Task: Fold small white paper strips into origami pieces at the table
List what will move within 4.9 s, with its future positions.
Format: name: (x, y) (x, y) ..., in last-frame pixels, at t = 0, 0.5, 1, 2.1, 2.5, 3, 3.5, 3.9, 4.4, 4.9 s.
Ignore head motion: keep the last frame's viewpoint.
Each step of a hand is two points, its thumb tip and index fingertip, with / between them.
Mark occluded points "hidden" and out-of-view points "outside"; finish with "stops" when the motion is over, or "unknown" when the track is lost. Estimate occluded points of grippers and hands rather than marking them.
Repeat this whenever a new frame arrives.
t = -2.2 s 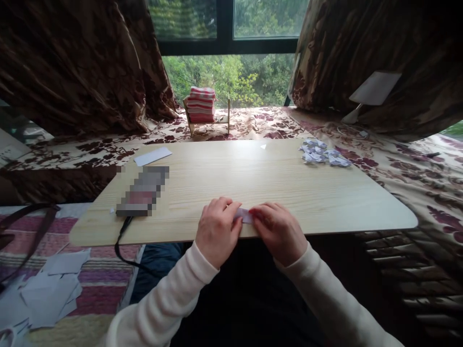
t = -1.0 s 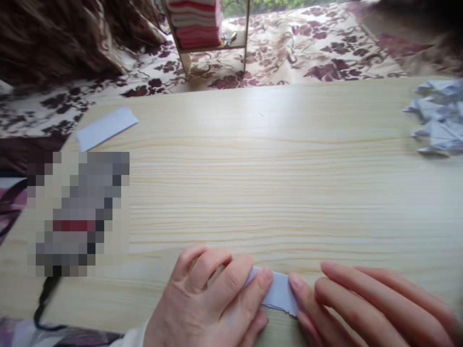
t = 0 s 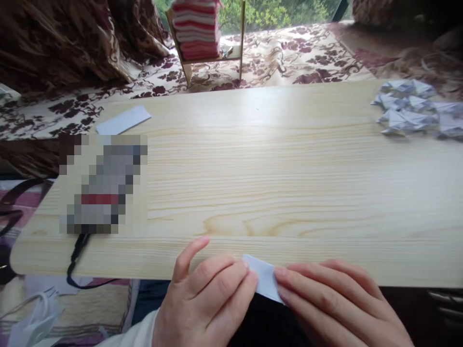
small white paper slip: (263, 280) (272, 247) (271, 241) (271, 237) (272, 238) (277, 239) (272, 242) stops
left hand: (241, 281)/(260, 279) (260, 266)/(271, 254) (278, 280)/(270, 239) (264, 269)/(266, 239) (269, 271)/(269, 240) (273, 271)/(275, 231) (263, 277)/(276, 246) (261, 277)/(273, 246) (261, 277)/(274, 251) (259, 275)/(271, 260)
right hand: (304, 300)/(279, 295) (304, 251)/(292, 238) (283, 255)/(272, 232) (297, 240)/(271, 228) (307, 246)/(286, 227) (302, 254)/(279, 233) (299, 255)/(279, 237) (291, 272)/(274, 249) (303, 281)/(280, 256) (315, 278)/(283, 260)

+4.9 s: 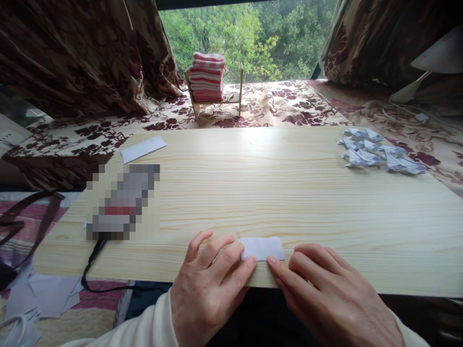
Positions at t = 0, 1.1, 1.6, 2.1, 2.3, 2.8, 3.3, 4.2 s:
small white paper slip: (260, 249) (259, 249) (258, 248) (259, 252) (255, 251) (257, 259) (255, 250) (260, 224)
left hand: (247, 274)/(258, 262) (247, 274)/(261, 257) (252, 271)/(256, 241) (247, 281)/(256, 244) (263, 288)/(256, 245) (253, 270)/(251, 262) (242, 245)/(253, 254) (251, 222)/(257, 214)
right hand: (289, 273)/(268, 263) (272, 256)/(258, 246) (276, 255)/(262, 246) (278, 252)/(265, 240) (269, 252)/(273, 244) (265, 257)/(275, 257) (273, 244)/(267, 251) (266, 224)/(261, 222)

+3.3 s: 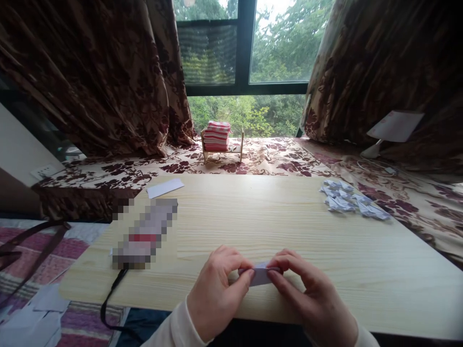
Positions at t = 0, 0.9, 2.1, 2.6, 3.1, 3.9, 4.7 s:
small white paper slip: (260, 275) (263, 254) (261, 254) (257, 240) (262, 250) (264, 241) (261, 244)
left hand: (250, 270)/(258, 278) (255, 253)/(260, 246) (250, 248)/(253, 261) (245, 244)/(251, 252) (258, 258)/(261, 272) (253, 233)/(256, 237) (253, 235)/(249, 224)
right hand: (273, 268)/(269, 275) (267, 254)/(264, 252) (269, 250)/(267, 257) (262, 251)/(261, 254) (275, 250)/(275, 258) (272, 253)/(271, 247) (269, 253)/(267, 247)

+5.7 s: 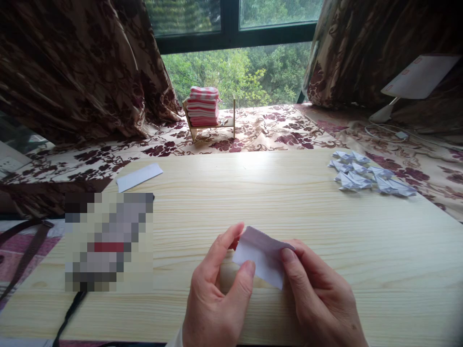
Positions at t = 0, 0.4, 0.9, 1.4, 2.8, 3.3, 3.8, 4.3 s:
small white paper slip: (262, 256) (259, 256) (263, 259) (262, 266) (282, 269) (267, 273) (248, 236) (254, 229)
left hand: (248, 261)/(241, 227) (245, 264)/(243, 225) (247, 262)/(252, 237) (244, 257)/(241, 245) (275, 290)/(275, 287) (258, 284)/(255, 267) (229, 240)/(239, 218) (248, 240)/(255, 227)
right hand: (281, 253)/(267, 252) (279, 253)/(267, 252) (280, 251)/(280, 232) (279, 256)/(274, 243) (307, 254)/(299, 248) (308, 254)/(285, 227) (262, 223)/(255, 220) (261, 215)/(258, 217)

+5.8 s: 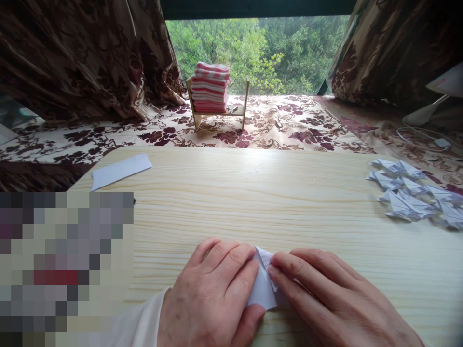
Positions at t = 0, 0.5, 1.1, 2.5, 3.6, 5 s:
small white paper slip: (262, 280) (262, 280) (262, 280) (260, 279) (269, 288) (269, 256)
left hand: (266, 297)/(263, 262) (265, 298)/(264, 267) (263, 299)/(264, 272) (260, 282)/(271, 259) (262, 291)/(267, 259) (256, 258)/(268, 269)
right hand: (294, 291)/(267, 274) (295, 295)/(267, 284) (294, 294)/(268, 284) (285, 302)/(259, 282) (309, 307)/(293, 283) (279, 231)/(280, 253)

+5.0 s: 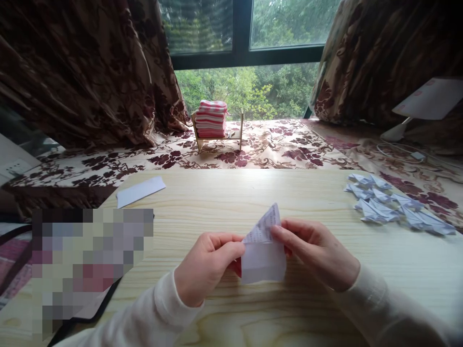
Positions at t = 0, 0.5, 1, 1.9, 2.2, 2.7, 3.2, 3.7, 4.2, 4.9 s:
small white paper slip: (263, 249) (263, 252) (263, 262) (262, 269) (266, 287) (272, 266) (266, 272) (261, 282) (256, 275) (255, 275)
left hand: (254, 250)/(264, 259) (258, 242)/(248, 255) (262, 245)/(249, 257) (262, 245)/(260, 252) (277, 265)/(272, 268) (261, 255)/(261, 275) (262, 248)/(261, 263) (251, 252)/(256, 265) (254, 240)/(253, 256) (253, 239)/(255, 251)
right hand: (267, 228)/(273, 248) (266, 231)/(279, 255) (266, 233)/(279, 260) (256, 259)/(269, 268) (257, 245)/(268, 257) (272, 232)/(278, 239) (260, 245)/(263, 248) (256, 252)/(255, 252) (265, 253)/(249, 250) (264, 250)/(243, 245)

